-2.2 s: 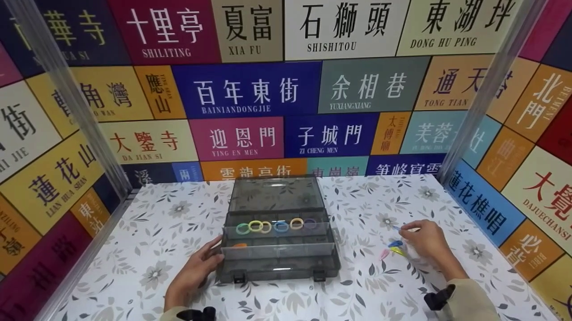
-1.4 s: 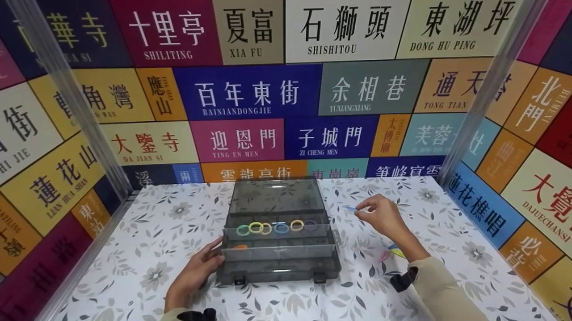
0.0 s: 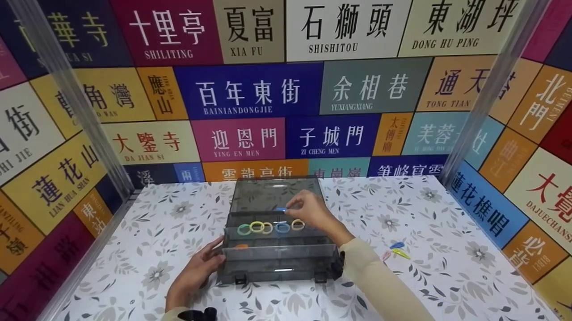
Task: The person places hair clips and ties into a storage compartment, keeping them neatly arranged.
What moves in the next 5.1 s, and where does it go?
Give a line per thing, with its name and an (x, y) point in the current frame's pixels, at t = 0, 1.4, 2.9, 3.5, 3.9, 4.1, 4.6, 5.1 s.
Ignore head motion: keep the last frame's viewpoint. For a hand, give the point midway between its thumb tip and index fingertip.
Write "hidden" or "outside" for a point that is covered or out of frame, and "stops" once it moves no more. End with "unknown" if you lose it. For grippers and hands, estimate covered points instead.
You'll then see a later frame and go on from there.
blue hair clip: (281, 210) hidden (257, 248) stops
right hand: (291, 207) (262, 229) (261, 234) (280, 229) (314, 222) (331, 217) (374, 221) (396, 231)

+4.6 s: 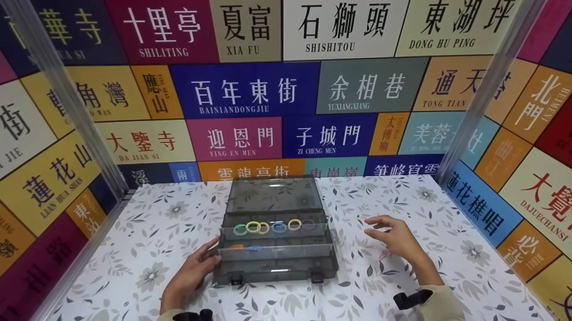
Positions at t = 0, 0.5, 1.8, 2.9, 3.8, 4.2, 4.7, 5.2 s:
yellow hair clip: (397, 253) (397, 253) (394, 251) (388, 244) (351, 233) (329, 231) (303, 228) (284, 227)
right hand: (371, 221) (393, 230) (402, 250) (396, 242) (360, 231) (337, 228) (311, 226) (293, 223)

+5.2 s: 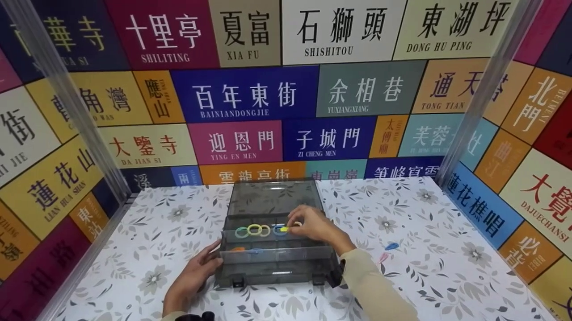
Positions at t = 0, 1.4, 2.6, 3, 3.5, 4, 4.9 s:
yellow hair clip: (284, 229) (268, 244) (272, 250) stops
right hand: (294, 226) (277, 241) (289, 230) (317, 226) (354, 225) (378, 230) (395, 240)

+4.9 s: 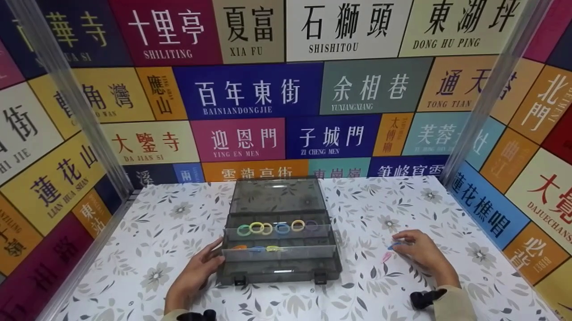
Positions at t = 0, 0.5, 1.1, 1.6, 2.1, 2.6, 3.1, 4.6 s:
blue hair clip: (395, 245) (394, 246) (392, 245) (391, 245) (392, 243) (379, 232) (355, 227) (288, 238)
right hand: (398, 239) (399, 243) (399, 243) (400, 243) (401, 242) (388, 229) (362, 226) (298, 236)

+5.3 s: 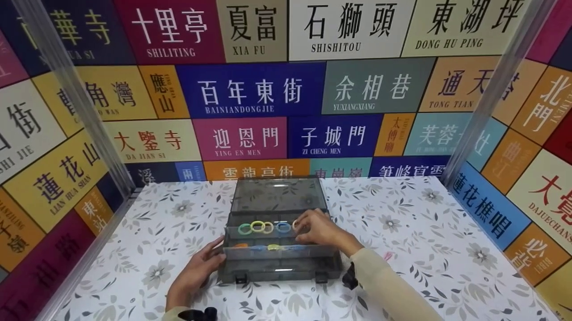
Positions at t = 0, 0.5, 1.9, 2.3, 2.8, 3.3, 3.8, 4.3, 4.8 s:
pink hair clip: (389, 256) (389, 256) (389, 256) (385, 256) (378, 252) (356, 229) (328, 221) (312, 227) (308, 237)
right hand: (302, 233) (331, 229) (391, 250) (391, 251) (387, 248) (364, 227) (337, 219) (321, 225) (318, 235)

